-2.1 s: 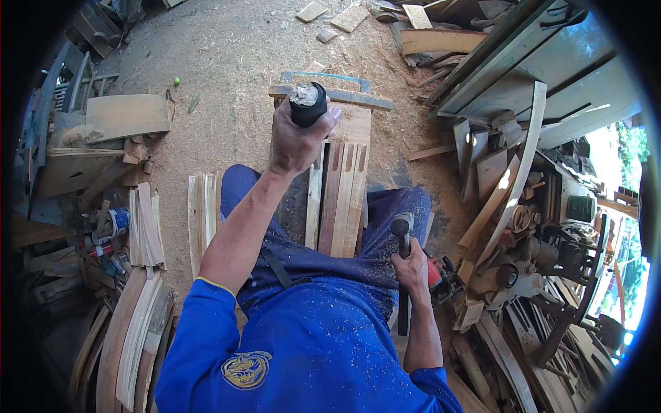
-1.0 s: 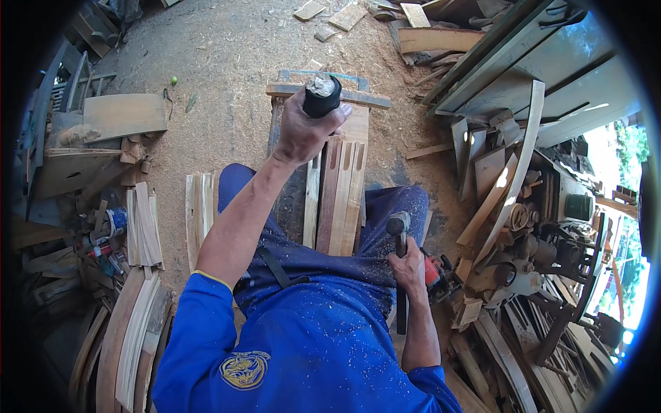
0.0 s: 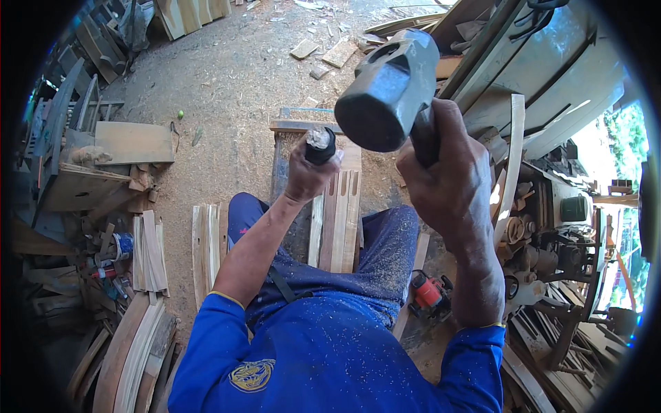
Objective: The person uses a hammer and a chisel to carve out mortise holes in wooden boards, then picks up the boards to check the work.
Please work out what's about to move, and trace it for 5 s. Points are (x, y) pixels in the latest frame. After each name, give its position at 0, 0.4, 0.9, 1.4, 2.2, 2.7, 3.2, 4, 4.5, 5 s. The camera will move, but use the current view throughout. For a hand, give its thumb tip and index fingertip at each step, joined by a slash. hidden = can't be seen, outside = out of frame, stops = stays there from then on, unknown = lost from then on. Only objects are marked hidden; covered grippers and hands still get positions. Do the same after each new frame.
chisel with black-wrapped handle: (319, 150) (322, 163) (325, 179) (314, 178) (303, 220) (313, 147) (327, 144) (331, 145) (350, 149) (319, 137)
steel-headed hammer: (398, 103) (356, 158) (351, 162) (346, 157) (392, 241) (385, 262) (385, 257) stops
left hand: (342, 158)/(337, 147) (350, 173)/(347, 157) (357, 176)/(351, 164) (343, 180)/(339, 166) (329, 221)/(321, 212) (344, 151)/(337, 144) (355, 151)/(348, 149) (357, 153)/(351, 150) (372, 159)/(366, 154) (346, 146)/(342, 140)
right hand: (414, 152)/(420, 119) (385, 183)/(388, 162) (394, 169)/(394, 155) (379, 187)/(387, 169) (388, 261)/(398, 254) (384, 279)/(392, 271) (384, 276)/(391, 265) stops

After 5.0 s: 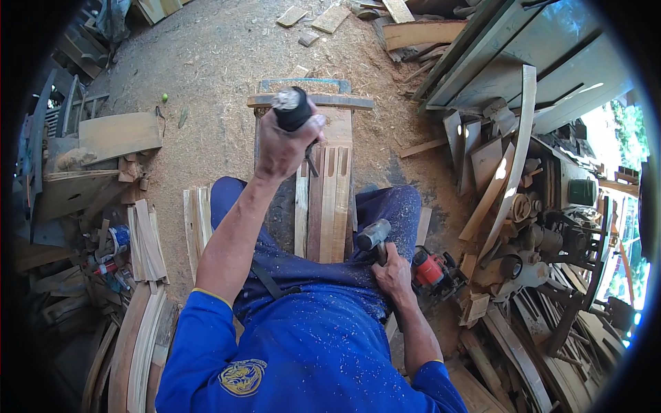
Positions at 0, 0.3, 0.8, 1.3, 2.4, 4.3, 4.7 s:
chisel with black-wrapped handle: (293, 114) (336, 133) (324, 137) (325, 147) (325, 167) (329, 132) (364, 128)
steel-headed hammer: (377, 242) (374, 241) (404, 227) (372, 111) (425, 190) hidden (391, 257)
left hand: (327, 123)/(322, 115) (360, 144)/(352, 133) (348, 147)/(340, 137) (350, 152)/(343, 145) (345, 177)/(339, 164) (362, 139)/(354, 136) (389, 147)/(378, 138)
right hand: (379, 263)/(386, 252) (379, 264)/(385, 251) (405, 251)/(414, 237) (416, 151)/(428, 133) (416, 222)/(431, 208) unknown

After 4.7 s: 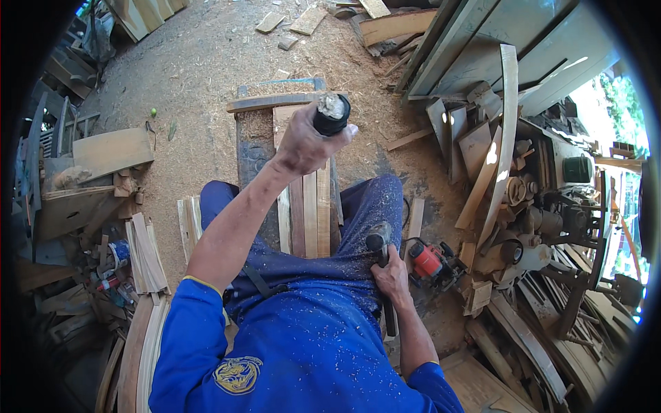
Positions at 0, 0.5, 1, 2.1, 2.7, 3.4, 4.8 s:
chisel with black-wrapped handle: (329, 118) (291, 120) (318, 119) (302, 145) (305, 196) (311, 125) (344, 117)
steel-headed hammer: (380, 248) (379, 247) (376, 247) (399, 34) (392, 204) (386, 242) (391, 242)
left hand: (356, 133)/(345, 126) (321, 129)/(317, 122) (343, 136)/(334, 126) (328, 155)/(321, 149) (328, 195)/(323, 186) (347, 129)/(336, 125) (369, 127)/(360, 121)
right hand: (377, 264)/(386, 255) (378, 265)/(386, 255) (377, 265)/(386, 256) (409, 131)/(447, 114) (389, 230)/(403, 216) (382, 258)/(390, 249) (385, 258)/(393, 247)

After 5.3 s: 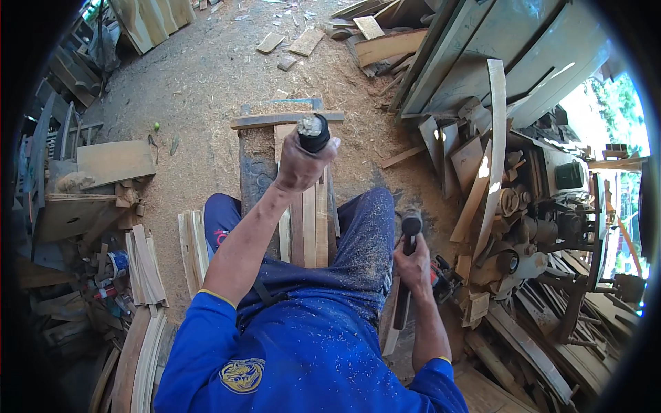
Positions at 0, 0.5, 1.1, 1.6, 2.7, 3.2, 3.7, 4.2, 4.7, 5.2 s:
chisel with black-wrapped handle: (313, 136) (332, 150) (326, 159) (307, 124) (252, 213) (261, 199) (261, 187) (268, 210) stops
steel-headed hammer: (410, 232) (442, 110) (355, 134) (370, 129) (341, 155) (306, 125) (309, 121) (303, 125) stops
bunch of mortised wooden boards: (305, 217) (305, 217) (305, 217) (305, 217) (305, 217) (305, 217) (305, 217) (311, 222) (314, 255) (322, 255)
left hand: (340, 144)/(331, 144) (354, 158)/(347, 147) (348, 164)/(341, 153) (329, 139)/(329, 137) (272, 239)/(277, 236) (264, 229)/(276, 221) (273, 197)/(276, 180) (274, 233)/(275, 224) (305, 266)/(290, 248) (306, 264)/(293, 242)
right hand: (401, 250)/(407, 242) (423, 148)/(429, 123) (394, 163)/(398, 144) (389, 172)/(398, 149) (347, 175)/(357, 164) (313, 140)/(318, 124) (302, 143)/(317, 127) (280, 247)/(307, 214) (310, 277)/(326, 253) (333, 265)/(340, 245)

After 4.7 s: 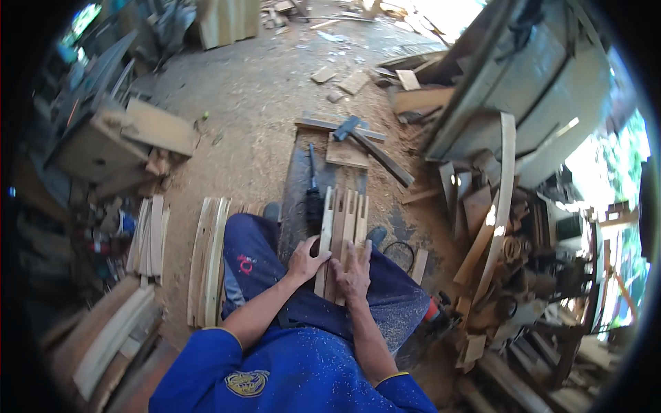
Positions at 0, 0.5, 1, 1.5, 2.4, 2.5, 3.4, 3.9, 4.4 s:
bunch of mortised wooden boards: (342, 245) (349, 248) (345, 244) (340, 245) (338, 245) (338, 246) (342, 253) (339, 255) (328, 261)
left hand: (331, 255)/(319, 237) (333, 252)/(325, 231) (327, 249)/(321, 234) (315, 244)/(310, 226) (335, 240)/(319, 212) (334, 241)/(318, 215) (335, 254)/(318, 227) (328, 265)/(309, 229) (310, 269)/(284, 235)
right hand: (334, 265)/(354, 244) (356, 260)/(367, 240) (339, 261)/(362, 237) (337, 263)/(359, 243) (336, 265)/(364, 249) (336, 266)/(364, 252) (354, 271)/(375, 247) (356, 276)/(375, 250) (362, 267)/(369, 253)

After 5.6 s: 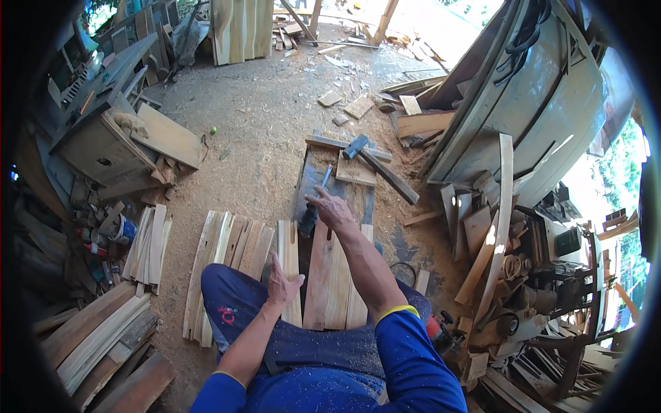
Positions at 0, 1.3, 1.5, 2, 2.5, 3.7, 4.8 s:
chisel with black-wrapped handle: (313, 209) (260, 228) (247, 234) (236, 237) (228, 154) (328, 149) (387, 191)
steel-headed hammer: (365, 154) (365, 154) (365, 154) (365, 154) (365, 154) (365, 154) (427, 256)
bunch of mortised wooden boards: (326, 275) (335, 261) stops
left hand: (303, 278)/(274, 254) (268, 255)/(253, 232) (257, 252)/(240, 231) (239, 252)/(233, 233) (234, 166)/(228, 149) (352, 146)/(340, 140) (400, 197)/(387, 179)
right hand: (323, 208)/(311, 200) (324, 353)/(329, 343) (331, 361)/(329, 357) (333, 366)/(332, 371) (364, 300)/(361, 309) (370, 199)/(377, 181) (417, 285)/(419, 285)

